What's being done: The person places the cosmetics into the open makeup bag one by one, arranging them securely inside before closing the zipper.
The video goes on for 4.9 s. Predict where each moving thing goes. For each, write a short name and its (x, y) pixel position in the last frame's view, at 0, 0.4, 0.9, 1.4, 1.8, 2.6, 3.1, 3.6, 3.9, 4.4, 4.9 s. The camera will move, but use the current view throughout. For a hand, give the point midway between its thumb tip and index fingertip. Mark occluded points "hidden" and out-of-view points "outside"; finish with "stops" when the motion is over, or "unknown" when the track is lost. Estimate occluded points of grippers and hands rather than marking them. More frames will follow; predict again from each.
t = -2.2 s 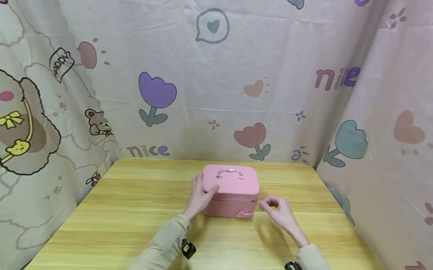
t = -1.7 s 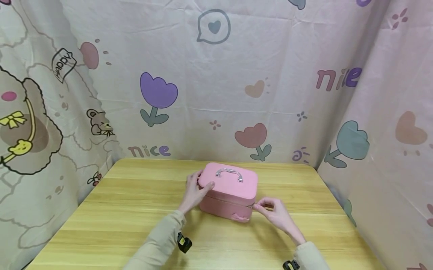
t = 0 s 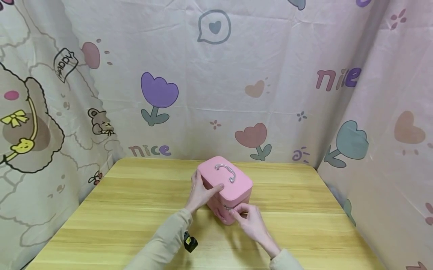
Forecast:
right hand: (227, 216) (229, 217) (237, 215) (243, 210) (246, 208) (240, 214) (236, 216) (233, 214) (231, 214) (231, 214) (247, 209)

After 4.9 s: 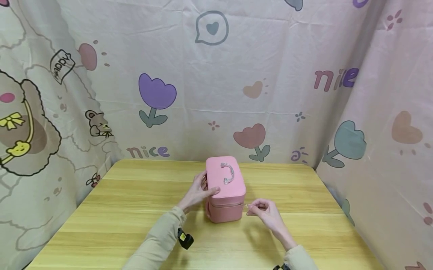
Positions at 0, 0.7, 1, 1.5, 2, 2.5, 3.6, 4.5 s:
right hand: (245, 210) (243, 212) (242, 214) (241, 215) (232, 216) (230, 217) (240, 209) (246, 206)

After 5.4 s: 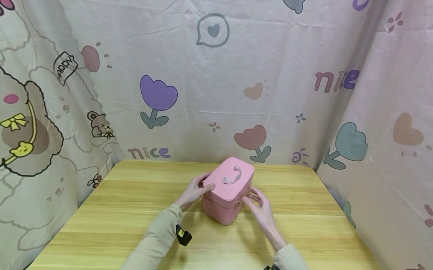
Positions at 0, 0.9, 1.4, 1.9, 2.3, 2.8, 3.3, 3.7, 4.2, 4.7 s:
left hand: (209, 180) (209, 182) (206, 183) (208, 189) (205, 186) (201, 175) (204, 170) (202, 170) (202, 171) (200, 175)
right hand: (243, 194) (234, 191) (236, 190) (235, 188) (237, 188) (239, 188) (239, 187) (240, 186) (243, 187) (248, 194)

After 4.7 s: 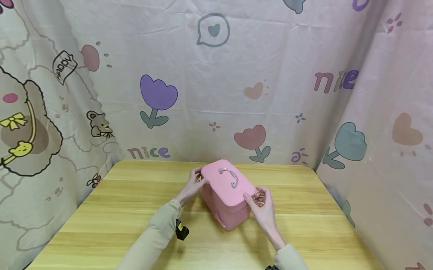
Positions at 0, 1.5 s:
left hand: (200, 175) (198, 184)

